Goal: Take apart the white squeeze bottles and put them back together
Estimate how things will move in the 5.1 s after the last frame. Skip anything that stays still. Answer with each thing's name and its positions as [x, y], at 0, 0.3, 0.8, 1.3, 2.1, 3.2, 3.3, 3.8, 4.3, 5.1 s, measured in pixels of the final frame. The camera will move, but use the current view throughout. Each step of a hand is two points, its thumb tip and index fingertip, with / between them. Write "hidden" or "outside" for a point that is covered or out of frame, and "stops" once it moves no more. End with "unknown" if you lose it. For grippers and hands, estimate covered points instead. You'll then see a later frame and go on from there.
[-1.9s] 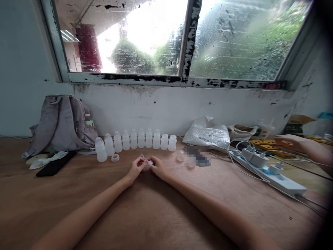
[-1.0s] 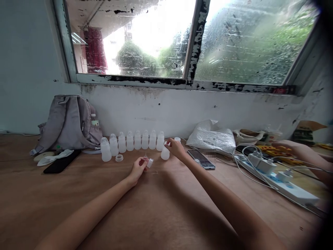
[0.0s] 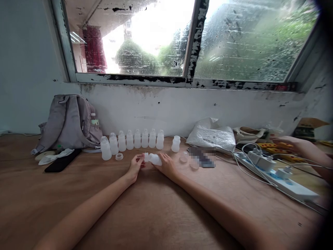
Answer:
white squeeze bottle: [155, 160] [155, 162] [155, 161] [155, 161] [154, 159] [148, 169] stops
clear bottle cap: [184, 158] [184, 158] [184, 158] [184, 158] [184, 158] [184, 158] [184, 158] [165, 136] [149, 149] [150, 153]
left hand: [144, 156]/[145, 157] [147, 157]/[145, 159] [146, 158]/[144, 154] [147, 159]/[144, 154] [150, 154]/[147, 149] [154, 161]/[152, 155] [154, 161]/[150, 155] [153, 162]/[151, 155] [153, 166]/[155, 163] [155, 168]/[155, 162]
right hand: [154, 164]/[156, 157] [154, 166]/[154, 155] [155, 166]/[155, 156] [156, 166]/[155, 156] [149, 165]/[152, 160] [176, 152]/[175, 148] [182, 154]/[180, 149] [165, 139]/[162, 135] [149, 152]/[146, 147] [148, 156]/[148, 151]

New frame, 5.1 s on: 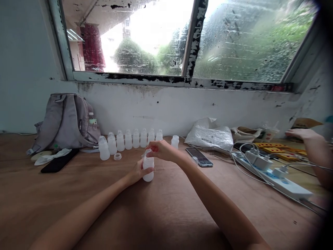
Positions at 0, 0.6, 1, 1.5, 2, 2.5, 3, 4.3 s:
white squeeze bottle: [148, 171] [148, 171] [148, 171] [167, 144] stops
white screw collar with nozzle: [149, 158] [148, 159] [149, 158] [169, 136] stops
clear bottle cap: [149, 153] [149, 154] [150, 153] [169, 133] stops
white screw collar: [118, 156] [118, 156] [118, 156] hidden hidden hidden [135, 160] [149, 167]
clear nozzle tip: hidden hidden hidden [144, 156] [144, 156] [144, 157] [151, 165] [151, 167]
left hand: [154, 168]/[154, 163] [154, 168]/[153, 165] [153, 169]/[154, 161] [132, 155]/[133, 151] [124, 154]/[125, 152] [124, 155]/[124, 154] [137, 162]/[139, 157] [153, 171]/[153, 164]
right hand: [147, 156]/[146, 152] [147, 159]/[146, 154] [149, 156]/[149, 151] [167, 134]/[168, 131] [166, 134]/[168, 131] [144, 156]/[146, 154] [150, 166]/[150, 164] [153, 164]/[152, 164]

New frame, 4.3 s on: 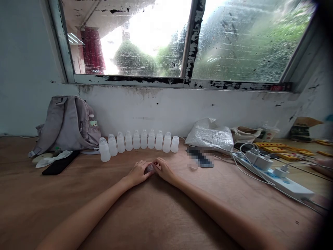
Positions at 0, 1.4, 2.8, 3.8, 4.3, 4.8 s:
white screw collar: [150, 168] [152, 166] [153, 164] [150, 165] [149, 164] [146, 161]
clear nozzle tip: [152, 167] [151, 166] [150, 164] [149, 165] [147, 163] [143, 160]
left hand: [153, 172]/[154, 165] [150, 170]/[153, 165] [147, 162]/[148, 158] [150, 165]/[147, 162] [149, 164]/[148, 162] [144, 160]/[144, 158]
right hand: [154, 165]/[152, 165] [155, 168]/[156, 169] [154, 165]/[153, 168] [155, 167]/[149, 162] [149, 168]/[148, 161] [174, 150]/[178, 144]

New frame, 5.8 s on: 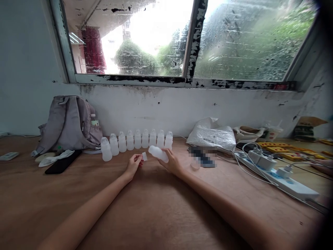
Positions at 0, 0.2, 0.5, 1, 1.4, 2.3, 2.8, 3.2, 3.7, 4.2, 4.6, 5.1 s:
white squeeze bottle: [159, 154] [156, 160] [157, 161] [157, 162] [157, 163] [157, 163] [156, 164] [157, 165] [151, 167] [153, 173] [152, 170] [149, 163]
white screw collar: [145, 156] [144, 157] [146, 159] [145, 161] [145, 160] [146, 160] [146, 160] [147, 159] [144, 159] [144, 163] [143, 161] [146, 152]
clear nozzle tip: [142, 157] hidden hidden hidden hidden hidden hidden hidden hidden hidden hidden [146, 146]
left hand: [142, 156]/[142, 157] [142, 155]/[143, 158] [143, 156]/[143, 159] [143, 155]/[141, 162] [143, 155]/[142, 161] [143, 156]/[143, 159] [143, 157]/[141, 155] [145, 158]/[143, 154] [145, 150]/[141, 148] [144, 153]/[141, 151] [143, 152]/[141, 151] [150, 156]/[146, 151]
right hand: [160, 159]/[162, 150] [158, 165]/[157, 155] [159, 165]/[157, 155] [158, 166]/[156, 155] [157, 169]/[155, 157] [157, 169]/[156, 158] [156, 168]/[155, 158] [158, 165]/[157, 162] [149, 174]/[151, 163] [155, 165]/[149, 176] [156, 162]/[148, 173] [174, 156]/[174, 152]

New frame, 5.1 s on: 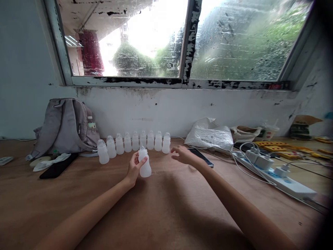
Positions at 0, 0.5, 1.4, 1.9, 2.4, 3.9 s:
white squeeze bottle: [145, 165] [147, 168] [154, 174] [154, 175] [153, 177] [173, 146]
white screw collar: [143, 153] [148, 157] [154, 163] [154, 164] [154, 165] [175, 139]
clear nozzle tip: [142, 147] [148, 151] [155, 157] hidden hidden hidden
clear bottle cap: [193, 167] [193, 167] [155, 154] [155, 158] [153, 160] [175, 136]
left hand: [146, 158]/[143, 152] [151, 167]/[147, 156] [158, 176]/[156, 164] stops
right hand: [172, 157]/[171, 154] [186, 158]/[190, 156] [159, 154]/[153, 150] [155, 158]/[152, 155] [156, 160]/[154, 158] [171, 152]/[175, 149]

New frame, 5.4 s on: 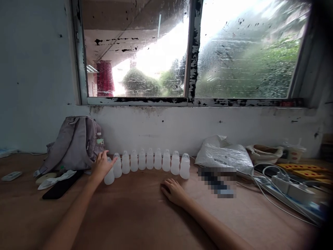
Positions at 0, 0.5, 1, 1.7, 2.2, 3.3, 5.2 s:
white squeeze bottle: [109, 174] [146, 180] [147, 188] [161, 180] [162, 179] [167, 184] [197, 176]
white screw collar with nozzle: [108, 163] [137, 165] [142, 178] [152, 177] [154, 177] [155, 184] [153, 179]
clear bottle cap: [108, 159] [132, 159] [140, 173] [134, 180] hidden [134, 179] hidden
left hand: [116, 157]/[108, 151] [135, 158]/[137, 158] [144, 167]/[143, 170] [138, 184]/[136, 168] [154, 182]/[154, 176] [160, 196]/[156, 180] [153, 185]/[152, 173]
right hand: [163, 188]/[161, 185] [160, 173]/[152, 169] [145, 203]/[145, 194] [162, 188]/[161, 176] [163, 189]/[160, 182] [169, 185]/[165, 180] [194, 171]/[197, 158]

